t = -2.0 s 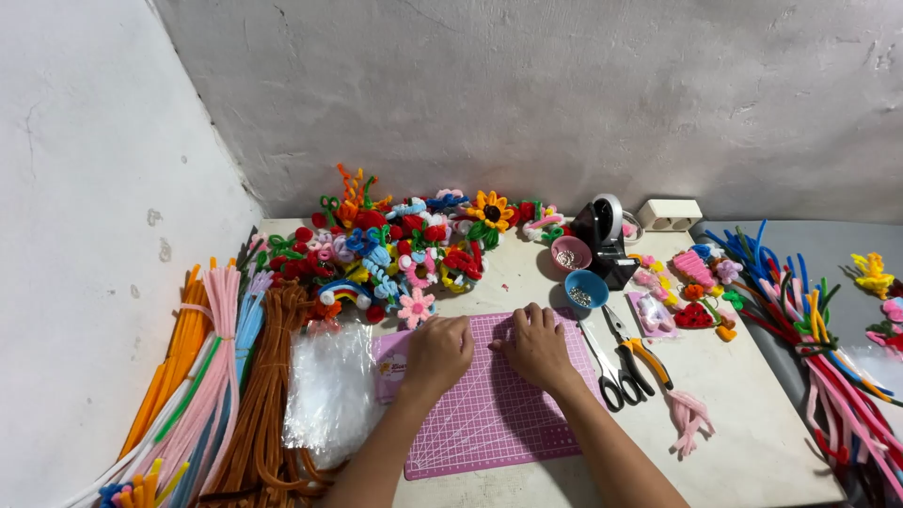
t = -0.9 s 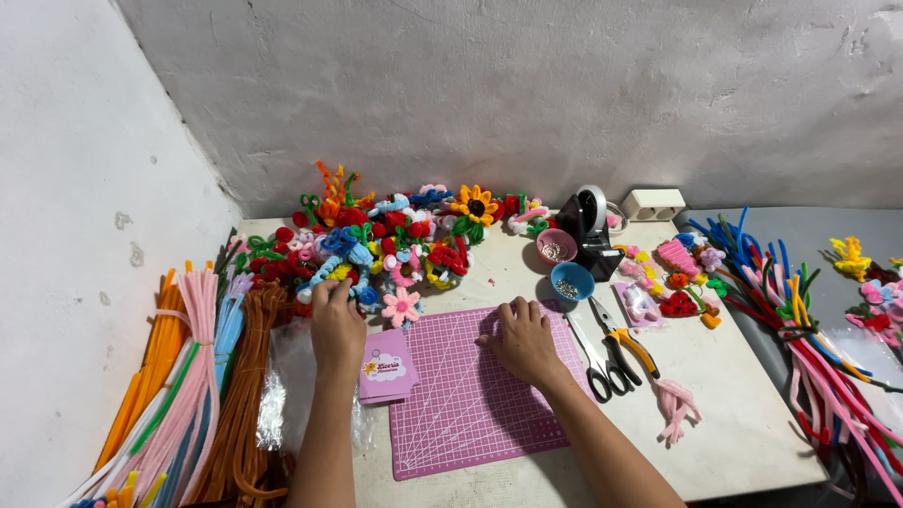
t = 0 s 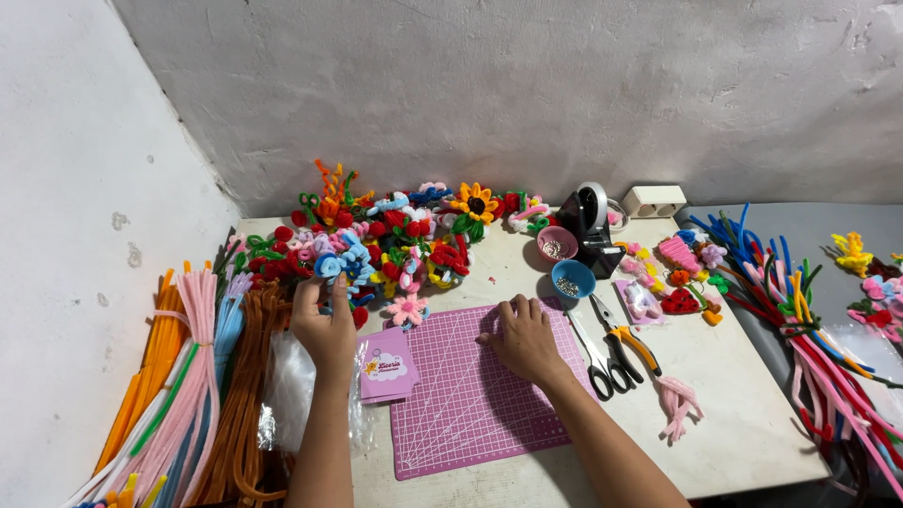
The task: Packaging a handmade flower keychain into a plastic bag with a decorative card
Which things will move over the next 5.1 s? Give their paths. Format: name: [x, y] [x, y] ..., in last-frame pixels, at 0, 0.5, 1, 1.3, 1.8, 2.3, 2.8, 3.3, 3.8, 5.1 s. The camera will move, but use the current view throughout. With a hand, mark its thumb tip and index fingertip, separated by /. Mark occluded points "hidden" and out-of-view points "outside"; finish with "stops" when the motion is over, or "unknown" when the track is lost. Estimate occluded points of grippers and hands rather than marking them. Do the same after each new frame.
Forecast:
light blue coiled pipe-cleaner loop: [347, 260] [394, 274] [310, 272] [285, 282] stops
blue pipe-cleaner flower keychain: hidden hidden [352, 266] [352, 266] [352, 266] [345, 261] [351, 265] [456, 308] [456, 320] [481, 311]
left hand: [339, 275]/[335, 271] [376, 283]/[377, 275] [299, 286]/[290, 286] [282, 280]/[222, 293] [366, 306]/[378, 297] [367, 293]/[370, 265] [347, 273]/[348, 261] [444, 300]/[446, 304] [455, 318]/[462, 312] unknown
right hand: [481, 335]/[502, 316] [482, 337]/[501, 314] [484, 338]/[499, 314] [483, 338]/[499, 313] [482, 338]/[499, 314] [481, 337]/[497, 311] [479, 335]/[496, 309] [471, 327]/[473, 303] [464, 332]/[456, 316] [486, 310]/[480, 295]

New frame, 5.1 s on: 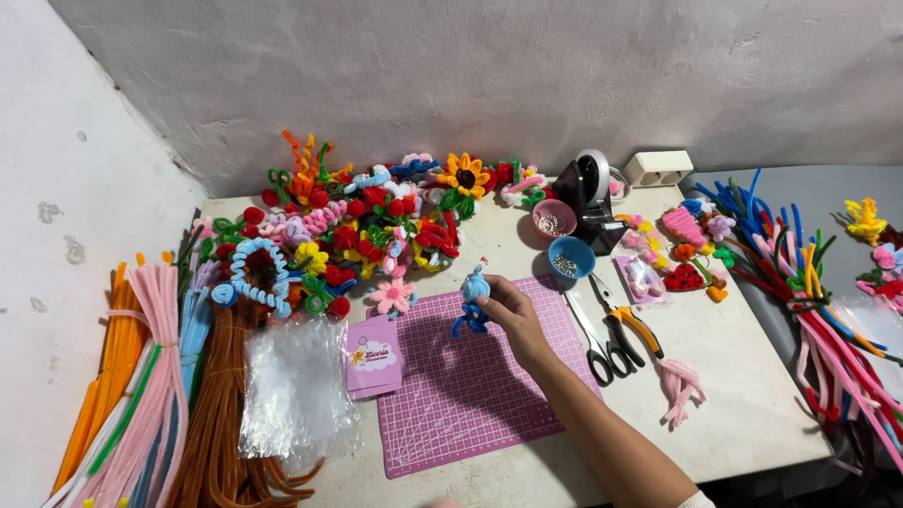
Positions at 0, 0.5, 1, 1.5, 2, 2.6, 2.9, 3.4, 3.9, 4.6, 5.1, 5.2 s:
blue pipe-cleaner flower keychain: [474, 301] [483, 292] [478, 297] [480, 301] [481, 301] [476, 300] [474, 303] [483, 310] [468, 302] [438, 285] [427, 307] [428, 308]
right hand: [480, 298]/[472, 281] [490, 294]/[485, 278] [471, 308]/[478, 277] [469, 315]/[477, 280] [471, 316]/[480, 274] [470, 312]/[479, 273] [470, 308]/[477, 271] [466, 312]/[469, 281] [473, 304]/[476, 266] [461, 318]/[455, 310] [451, 325]/[455, 320] [451, 327]/[454, 322]

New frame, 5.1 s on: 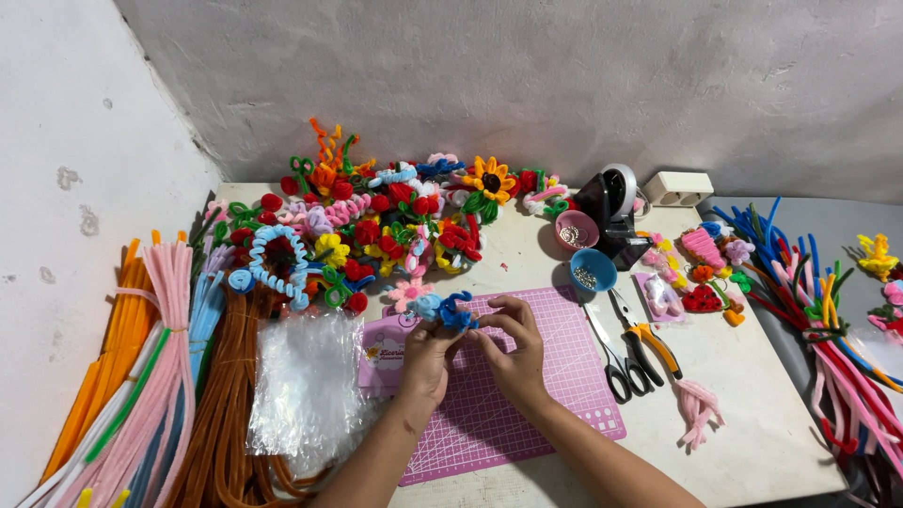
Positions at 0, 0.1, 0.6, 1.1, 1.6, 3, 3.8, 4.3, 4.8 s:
blue pipe-cleaner flower keychain: [444, 309] [444, 310] [459, 304] [449, 321] [457, 322] [459, 331] [465, 315] [457, 323] [456, 326]
left hand: [470, 319]/[460, 307] [469, 323]/[460, 311] [458, 318]/[460, 299] [468, 310]/[460, 299] [476, 320]/[465, 301] [478, 326]/[463, 305] [471, 320]/[447, 288] [469, 310]/[457, 300] [452, 297]/[453, 303]
right hand: [470, 330]/[474, 325] [470, 331]/[474, 326] [483, 324]/[488, 318] [477, 332]/[474, 330] [482, 324]/[471, 313] [481, 333]/[481, 336] [490, 314]/[485, 306] [475, 327]/[463, 312] [469, 337]/[472, 324]

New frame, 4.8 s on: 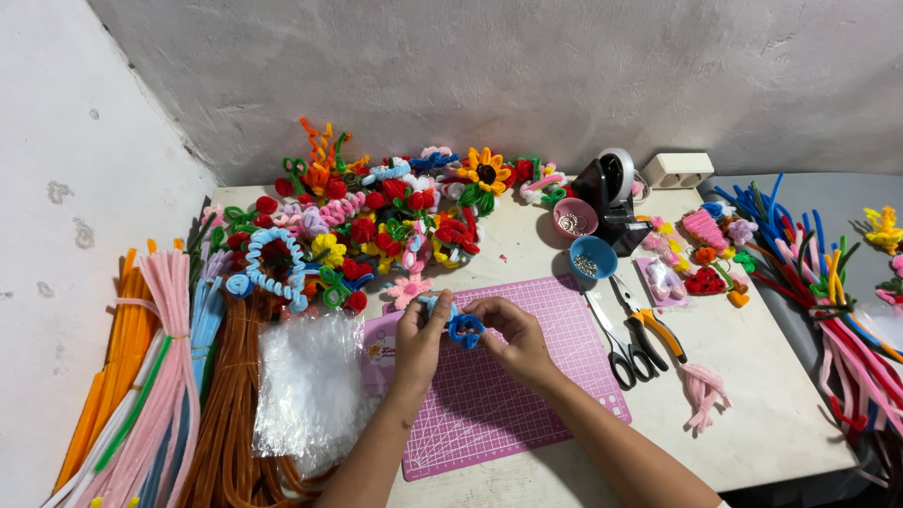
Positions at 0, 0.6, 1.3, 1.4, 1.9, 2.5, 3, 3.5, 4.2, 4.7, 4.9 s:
blue pipe-cleaner flower keychain: [454, 322] [452, 317] [451, 307] [451, 307] [452, 309] [457, 317] [475, 320] [474, 323] [445, 319] [458, 307] [461, 306]
left hand: [448, 293]/[451, 298] [439, 295]/[445, 296] [468, 309]/[453, 290] [467, 310]/[452, 290] [469, 313]/[455, 291] [470, 325]/[467, 308] [488, 322]/[482, 312] [480, 318]/[482, 314] [446, 297]/[458, 299] [466, 302]/[463, 300] [467, 307]/[459, 293]
right hand: [468, 332]/[470, 319] [473, 330]/[476, 320] [476, 320]/[469, 303] [475, 320]/[471, 303] [474, 323]/[470, 309] [481, 322]/[471, 311] [486, 312]/[479, 301] [486, 314]/[485, 315] [480, 313]/[476, 296] [470, 324]/[471, 302] [465, 331]/[471, 311]

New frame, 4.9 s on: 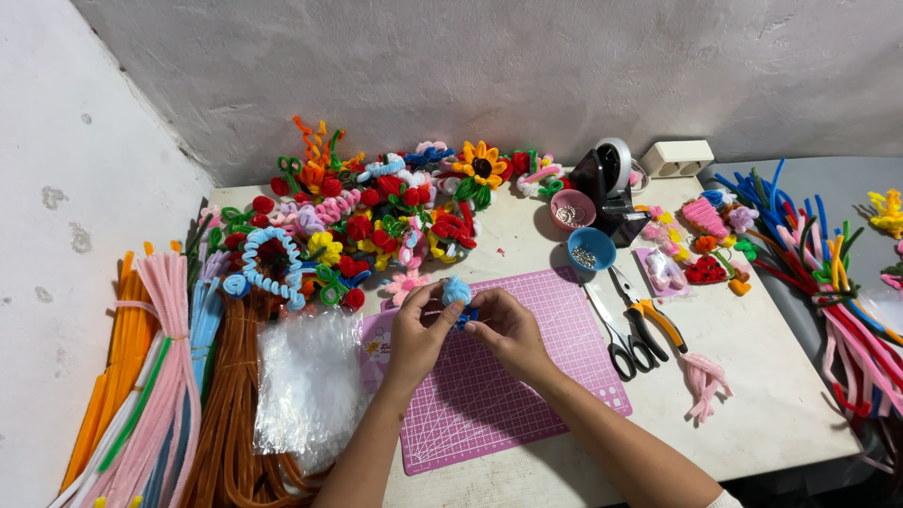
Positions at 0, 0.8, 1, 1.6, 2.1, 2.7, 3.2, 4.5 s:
blue pipe-cleaner flower keychain: [457, 301] [479, 310] [487, 314] [490, 323] [494, 326] [496, 301] [489, 294] [488, 332]
pink printed card: [377, 347] [377, 347] [377, 347] [377, 347] [377, 347] [377, 347] [377, 347] [389, 364]
left hand: [463, 302]/[455, 288] [481, 319]/[471, 290] [467, 309]/[457, 280] [470, 312]/[466, 300] [447, 294]/[451, 295] [485, 325]/[471, 287] [487, 327]/[473, 304] [396, 377]/[387, 350]
right hand: [462, 326]/[467, 305] [486, 302]/[478, 284] [499, 298]/[480, 286] [491, 304]/[469, 300] [492, 309]/[470, 305] [507, 280]/[482, 273] [505, 280]/[493, 265] [479, 320]/[487, 307]

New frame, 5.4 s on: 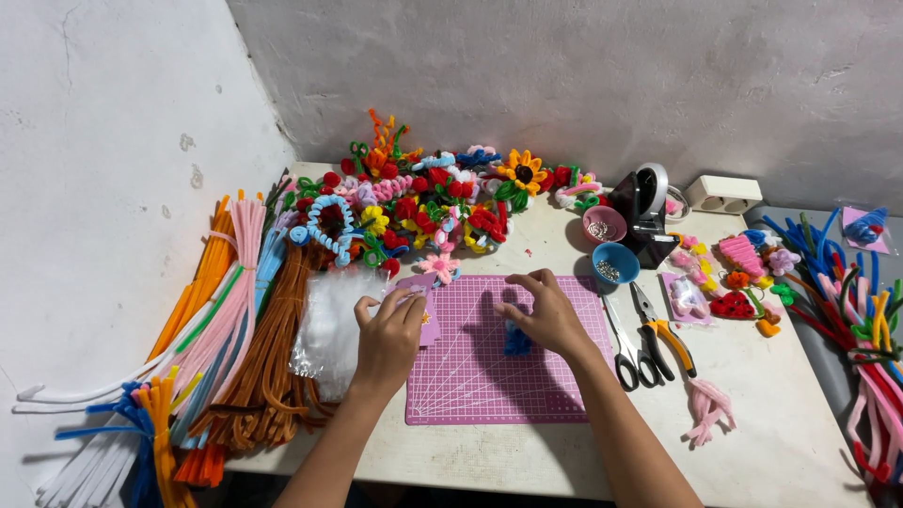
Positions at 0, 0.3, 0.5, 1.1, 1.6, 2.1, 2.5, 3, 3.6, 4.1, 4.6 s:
pink printed card: [416, 296] [458, 309] [477, 314] [499, 290] [502, 285] [511, 284] [493, 297] [508, 269] [501, 278] [546, 239] [525, 267]
clear plastic bag: hidden hidden hidden [348, 319] [383, 279] [500, 283] [481, 318] [486, 314] [490, 323] [494, 340] [492, 342]
left hand: [418, 311]/[425, 303] [442, 331]/[459, 321] [460, 351]/[474, 329] [383, 341]/[363, 311] [411, 306]/[407, 270] [514, 314]/[487, 249] [470, 282]/[443, 247] [453, 275]/[444, 251] [472, 286]/[464, 260] [496, 308]/[489, 276] [496, 308]/[484, 273]
right hand: [497, 308]/[505, 283] [497, 296]/[489, 274] [495, 299]/[494, 275] [519, 277]/[518, 264] [523, 281]/[507, 277] [529, 270]/[514, 275] [506, 285]/[495, 295] [522, 282]/[519, 267] [517, 280]/[515, 280] [564, 263]/[586, 231] [552, 281]/[550, 249]

